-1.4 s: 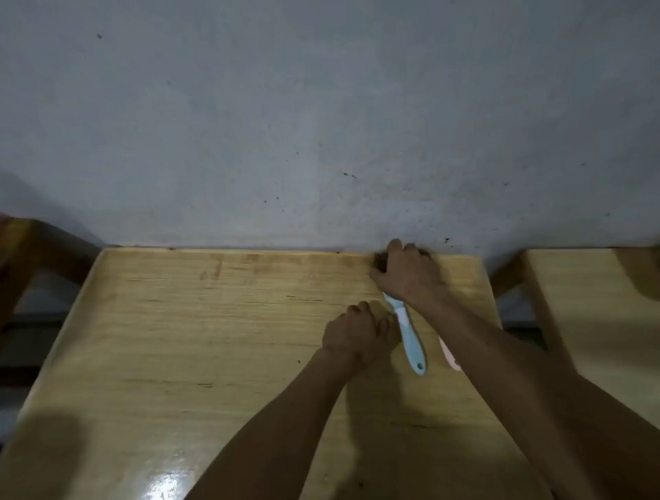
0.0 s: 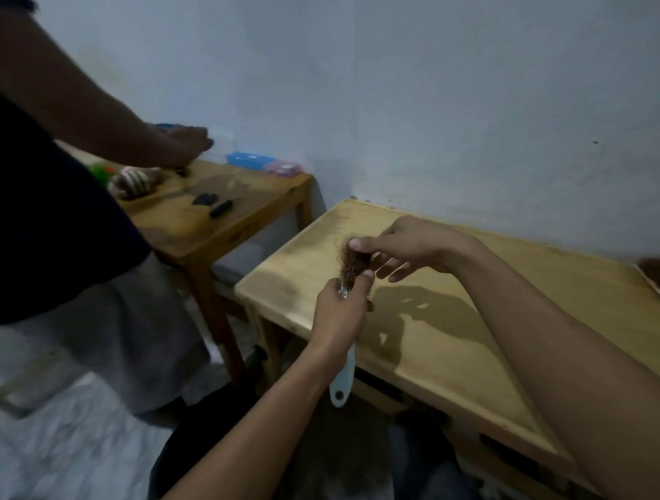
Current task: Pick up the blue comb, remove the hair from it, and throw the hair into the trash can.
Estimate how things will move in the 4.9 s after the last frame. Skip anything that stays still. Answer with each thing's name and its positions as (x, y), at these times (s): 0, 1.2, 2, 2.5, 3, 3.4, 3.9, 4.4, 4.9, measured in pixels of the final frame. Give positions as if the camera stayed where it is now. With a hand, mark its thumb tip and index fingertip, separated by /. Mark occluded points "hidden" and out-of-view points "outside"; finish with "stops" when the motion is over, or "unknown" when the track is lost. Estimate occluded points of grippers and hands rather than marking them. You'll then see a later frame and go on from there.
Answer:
light blue hairbrush comb: (345, 314) outside (182, 497) (176, 499) outside outside outside outside outside
clump of brown hair: (353, 264) (181, 472) (191, 457) (187, 455) (186, 455) (187, 460) (151, 474) (180, 459) (156, 463)
left hand: (368, 270)/(365, 281) (182, 471)/outside (194, 451)/outside (198, 457)/outside (183, 478)/outside (193, 468)/outside (154, 491)/outside (185, 474)/outside outside
right hand: (351, 243)/(368, 262) (207, 431)/(207, 436) (212, 422)/(210, 424) (198, 403)/(202, 403) (202, 384)/(205, 391) (186, 439)/(188, 433) (205, 354)/(205, 357) (188, 431)/(192, 431) (223, 357)/(223, 362)

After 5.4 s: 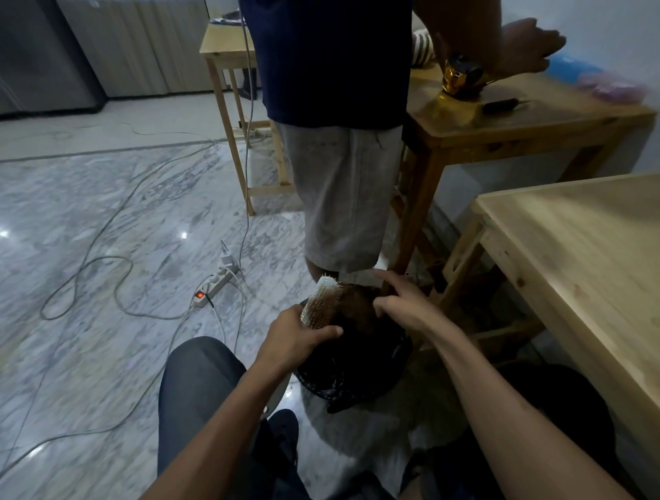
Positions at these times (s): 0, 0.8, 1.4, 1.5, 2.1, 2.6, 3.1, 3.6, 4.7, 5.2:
light blue hairbrush comb: (308, 323) (270, 321) (308, 311) (297, 317) (317, 308) (299, 311) (323, 300) (287, 300) (308, 291) (289, 316)
clump of brown hair: (349, 305) (370, 308) (334, 291) (318, 282) (338, 284) (312, 279) (341, 278) (288, 258) (333, 265) (331, 279)
left hand: (341, 325)/(315, 317) (292, 277)/(291, 286) (321, 306)/(322, 293) (305, 308)/(292, 293) (327, 310)/(328, 291) (300, 306)/(302, 298) (332, 299)/(330, 296) (290, 291)/(284, 290) (312, 295)/(312, 291) (293, 314)/(291, 310)
right hand: (373, 308)/(367, 269) (402, 291)/(396, 298) (344, 292)/(342, 297) (354, 289)/(350, 295) (344, 287)/(341, 290) (366, 284)/(363, 294) (339, 288)/(338, 297) (371, 303)/(366, 292) (350, 314)/(351, 278) (376, 261)/(372, 263)

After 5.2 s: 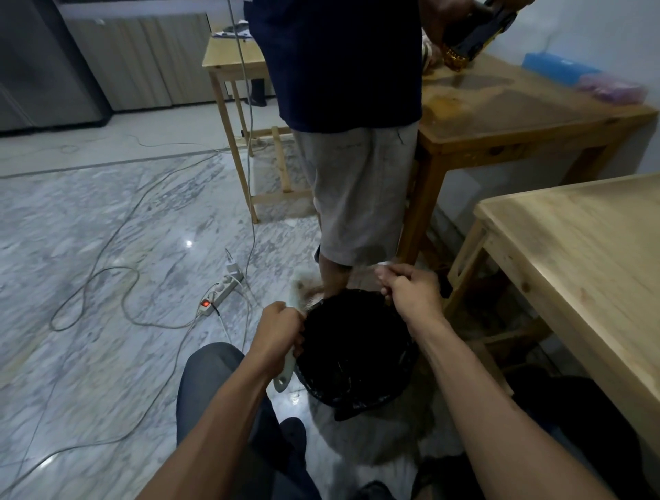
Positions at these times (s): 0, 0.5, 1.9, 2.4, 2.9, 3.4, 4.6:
light blue hairbrush comb: (295, 325) (304, 306) (324, 304) (317, 305) (312, 308) (330, 299) (320, 301)
clump of brown hair: (335, 289) (338, 279) (360, 331) (360, 331) (360, 331) (360, 331) hidden
left hand: (299, 323)/(296, 319) (307, 316)/(305, 314) (326, 309)/(330, 306) (318, 306)/(321, 305) (311, 311)/(311, 311) (326, 305)/(329, 299) (319, 306)/(318, 308)
right hand: (380, 268)/(376, 270) (353, 264)/(362, 258) (352, 289)/(355, 296) (357, 268)/(361, 259) (379, 265)/(373, 265) (348, 288)/(341, 284) (335, 279)/(338, 298)

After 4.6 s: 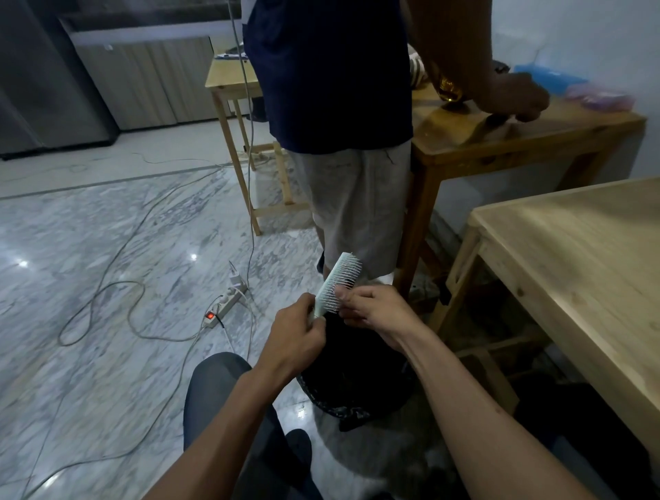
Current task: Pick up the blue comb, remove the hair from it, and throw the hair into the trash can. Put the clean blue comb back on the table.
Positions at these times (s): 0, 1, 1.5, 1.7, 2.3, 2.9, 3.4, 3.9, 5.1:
light blue hairbrush comb: (320, 309) (326, 313) (323, 315) (338, 314) (323, 313) (334, 312) (344, 291) (395, 226) outside
left hand: (318, 314)/(318, 317) (329, 322)/(334, 302) (319, 322)/(323, 300) (331, 330)/(336, 300) (328, 316)/(336, 304) (338, 319)/(338, 321) (341, 316)/(339, 300) (390, 253)/(379, 242) outside
right hand: (334, 288)/(337, 306) (355, 278)/(353, 284) (369, 274)/(363, 290) (354, 283)/(357, 295) (375, 318)/(361, 302) (358, 270)/(360, 272) (371, 247)/(379, 246) (437, 175)/(445, 170) outside

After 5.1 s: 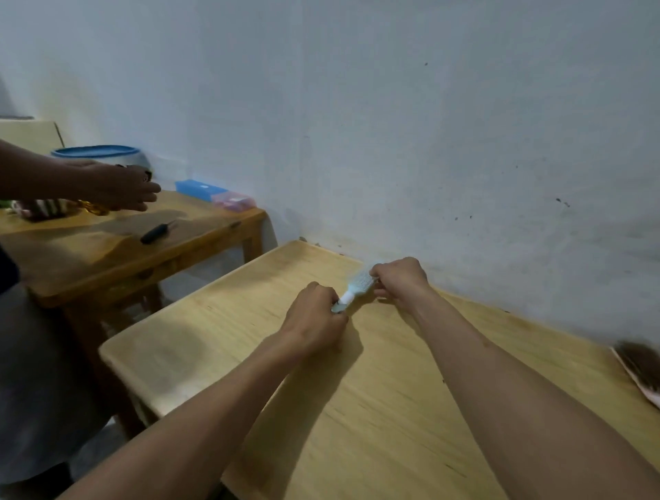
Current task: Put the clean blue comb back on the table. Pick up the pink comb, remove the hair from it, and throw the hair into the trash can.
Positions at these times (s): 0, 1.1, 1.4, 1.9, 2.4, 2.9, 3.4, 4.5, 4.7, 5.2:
light blue hairbrush comb: (349, 296) (357, 279) (354, 287) (354, 287) (354, 287) (354, 287) (354, 287) hidden hidden hidden
pink hairbrush comb: (650, 392) (650, 392) outside outside (645, 376) (318, 335) outside outside outside outside
clump of brown hair: (639, 360) (639, 360) (651, 366) outside (611, 298) (335, 265) outside outside outside outside
left hand: (339, 309)/(333, 314) (370, 293)/(352, 269) (469, 331)/(445, 304) outside (637, 375)/(589, 354) (329, 306)/(329, 324) outside outside outside outside
right hand: (373, 273)/(376, 279) (404, 254)/(408, 269) (500, 255)/(504, 274) (632, 356)/outside (586, 315)/(604, 324) (344, 258)/(354, 266) (1, 394)/(43, 389) outside outside (21, 499)/outside

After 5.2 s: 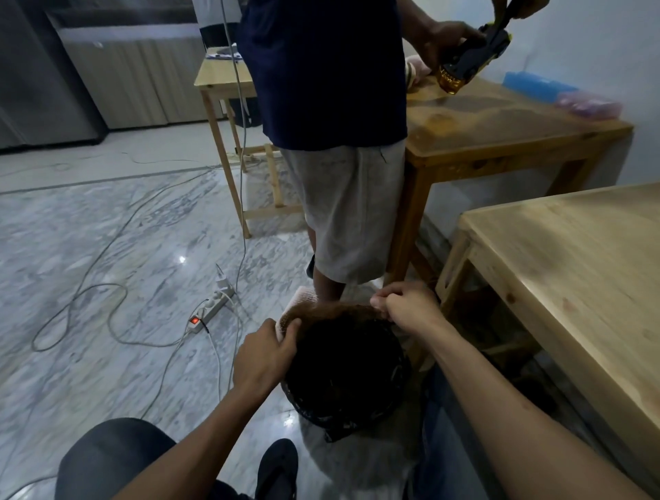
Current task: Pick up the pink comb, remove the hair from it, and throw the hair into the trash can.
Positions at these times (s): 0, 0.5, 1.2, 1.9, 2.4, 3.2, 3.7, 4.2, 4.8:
pink hairbrush comb: (286, 328) (308, 323) (302, 316) (297, 315) (270, 318) (275, 295) (308, 298) (295, 295) (302, 301)
clump of brown hair: (328, 311) (336, 315) (327, 306) (341, 315) (349, 311) (352, 319) (331, 323) (354, 323) (333, 326)
left hand: (297, 316)/(280, 340) (322, 317)/(300, 335) (315, 309)/(294, 325) (312, 315)/(297, 325) (273, 288)/(276, 323) (278, 257)/(285, 293) (324, 269)/(320, 302) (309, 278)/(303, 289) (302, 307)/(303, 299)
right hand: (373, 296)/(371, 301) (348, 304)/(350, 303) (331, 307)/(339, 300) (347, 295)/(356, 278) (387, 292)/(386, 294) (383, 317)/(382, 319) (343, 306)/(341, 306) (375, 319)/(371, 323) (348, 300)/(346, 307)

